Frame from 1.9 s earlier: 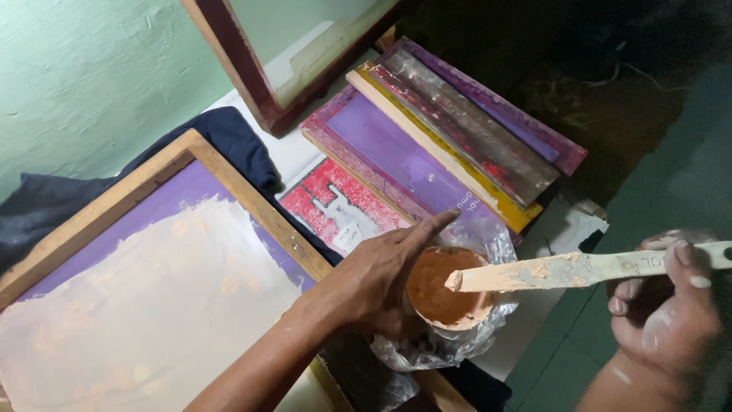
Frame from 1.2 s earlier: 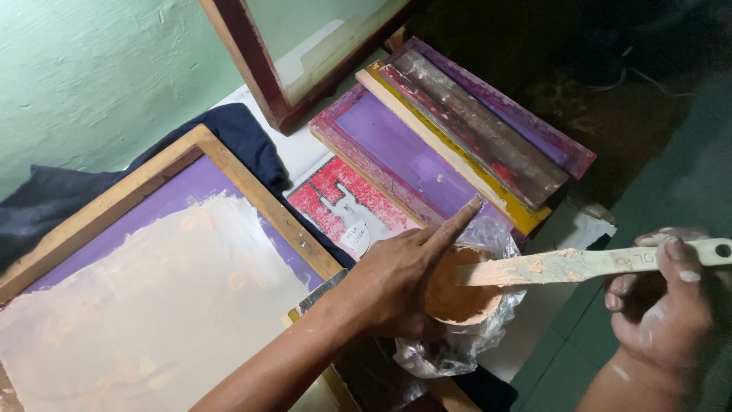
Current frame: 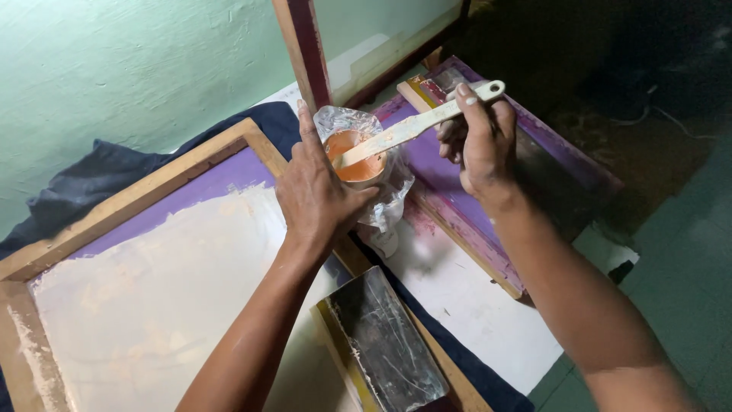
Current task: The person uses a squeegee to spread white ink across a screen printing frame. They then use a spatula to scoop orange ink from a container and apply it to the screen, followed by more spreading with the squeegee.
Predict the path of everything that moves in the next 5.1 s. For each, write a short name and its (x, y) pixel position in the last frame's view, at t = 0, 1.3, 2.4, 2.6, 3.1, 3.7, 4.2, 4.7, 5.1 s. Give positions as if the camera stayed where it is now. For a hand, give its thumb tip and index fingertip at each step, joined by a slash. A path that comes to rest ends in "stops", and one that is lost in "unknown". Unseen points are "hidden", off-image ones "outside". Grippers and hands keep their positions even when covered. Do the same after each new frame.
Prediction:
long white plastic spatula: (419, 124) (440, 114) (197, 313) (196, 335) (220, 327) (213, 338) (223, 361) (230, 248) (435, 126)
left hand: (381, 186)/(299, 104) (259, 272)/(211, 205) (83, 376)/(51, 352) (88, 376)/(50, 352) (88, 379)/(51, 353) (94, 377)/(63, 350) (98, 380)/(62, 352) (102, 378)/(69, 350) (120, 380)/(86, 352)
right hand: (464, 85)/(454, 111) (495, 85)/(484, 109) (220, 321)/(200, 302) (220, 358)/(190, 346) (256, 358)/(223, 342) (249, 373)/(219, 350) (229, 405)/(216, 373) (271, 211)/(261, 238) (512, 100)/(471, 116)

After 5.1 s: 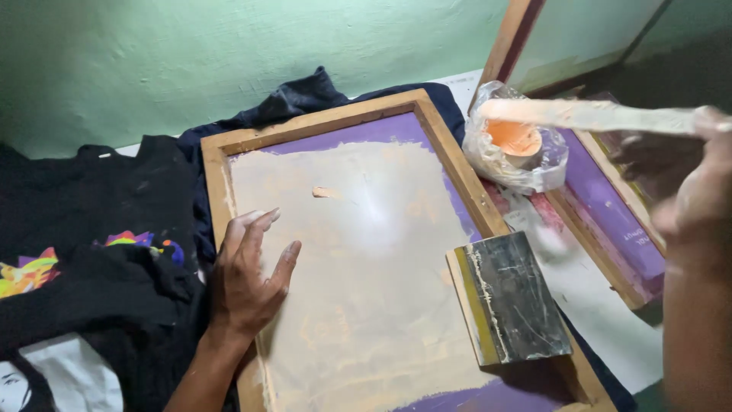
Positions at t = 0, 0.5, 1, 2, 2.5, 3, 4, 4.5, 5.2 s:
long white plastic spatula: (623, 119) (574, 122) stops
short metal squeegee with yellow blade: (509, 300) (509, 300) (483, 296) (328, 155) (346, 131) (402, 117) (395, 131) stops
left hand: (293, 244)/(277, 213) (306, 261)/(300, 234) (315, 263)/(308, 239) (307, 171)/(310, 149) (289, 178)/(299, 136) (316, 216)/(319, 190) (337, 231)/(306, 180) (356, 239)/(339, 190) (348, 246)/(321, 198)
right hand: (702, 114)/(649, 124) (620, 158)/(650, 147) (498, 297)/(514, 261) (348, 164)/(351, 155) (366, 143)/(362, 133) (410, 145)/(419, 138) (406, 161)/(413, 155) (409, 161)/(413, 153) (413, 164)/(417, 154)

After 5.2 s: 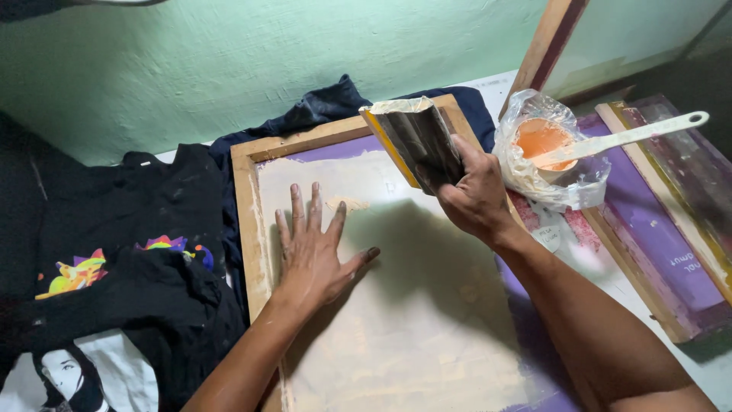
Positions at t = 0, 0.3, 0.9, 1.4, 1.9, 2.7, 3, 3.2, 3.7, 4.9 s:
left hand: (367, 257)/(343, 207) (362, 255)/(339, 207) (366, 241)/(338, 199) (371, 229)/(342, 186) (371, 234)/(343, 195) (376, 261)/(337, 216) (375, 264)/(348, 212) (373, 265)/(341, 210) (380, 274)/(338, 220) (389, 310)/(344, 243)
right hand: (437, 177)/(441, 168) (437, 178)/(442, 168) (435, 181)/(438, 173) (441, 179)/(442, 169) (441, 179)/(443, 171) (444, 183)/(440, 171) (442, 185)/(436, 171) (441, 184)/(439, 172) (441, 183)/(440, 173) (442, 186)/(451, 179)

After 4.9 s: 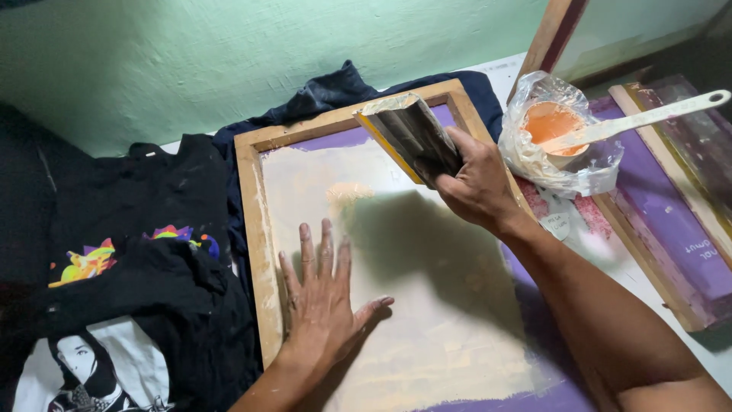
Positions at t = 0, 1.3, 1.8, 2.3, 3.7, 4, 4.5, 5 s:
short metal squeegee with yellow blade: (412, 141) (413, 141) (411, 138) (414, 136) (432, 119) (432, 120) (428, 123) (426, 126)
left hand: (392, 299)/(345, 232) (416, 313)/(391, 251) (418, 270)/(370, 199) (421, 272)/(366, 194) (397, 200)/(371, 163) (387, 190)/(355, 157) (348, 188)/(314, 168) (351, 236)/(311, 199)
right hand: (444, 173)/(454, 165) (440, 170)/(450, 166) (434, 167)/(450, 162) (441, 166)/(454, 161) (448, 145)/(453, 137) (448, 147)/(450, 138) (439, 149)/(446, 140) (441, 152)/(448, 148)

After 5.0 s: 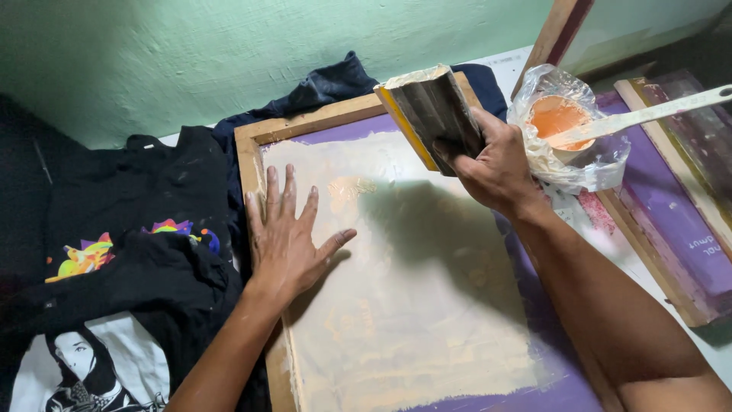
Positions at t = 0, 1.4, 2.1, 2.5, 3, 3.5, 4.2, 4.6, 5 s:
short metal squeegee with yellow blade: (432, 119) (375, 295) (338, 273) (308, 175) (371, 343) (319, 228) (300, 176) (354, 347) (381, 172)
left hand: (355, 231)/(314, 193) (274, 210)/(278, 145) (250, 203)/(220, 142) (249, 187)/(221, 134) (316, 210)/(301, 151) (265, 268)/(265, 163) (226, 254)/(219, 149) (248, 246)/(252, 158) (336, 226)/(334, 144)
right hand: (447, 146)/(455, 142) (394, 290)/(391, 290) (350, 276)/(334, 252) (316, 161)/(324, 168) (390, 332)/(394, 330) (333, 224)/(328, 214) (315, 167)/(316, 175) (374, 333)/(376, 337) (391, 175)/(397, 169)

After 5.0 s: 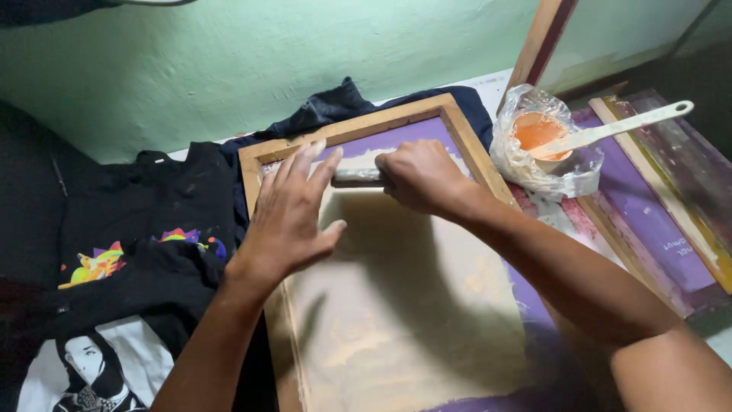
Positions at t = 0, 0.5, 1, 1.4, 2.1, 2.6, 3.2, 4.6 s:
short metal squeegee with yellow blade: (382, 179) (421, 174) (425, 186) (423, 193) (428, 186) (417, 186) (348, 183) (377, 148)
left hand: (342, 228)/(340, 151) (306, 214)/(318, 167) (323, 289)/(307, 231) (295, 322)/(281, 257) (290, 333)/(270, 276) (311, 353)/(290, 267) (330, 202)/(333, 186) (356, 161)/(357, 152)
right hand: (391, 181)/(397, 176) (429, 190)/(439, 176) (434, 200)/(452, 190) (434, 211)/(448, 198) (439, 208)/(451, 194) (430, 203)/(440, 192) (370, 186)/(370, 181) (396, 150)/(393, 145)

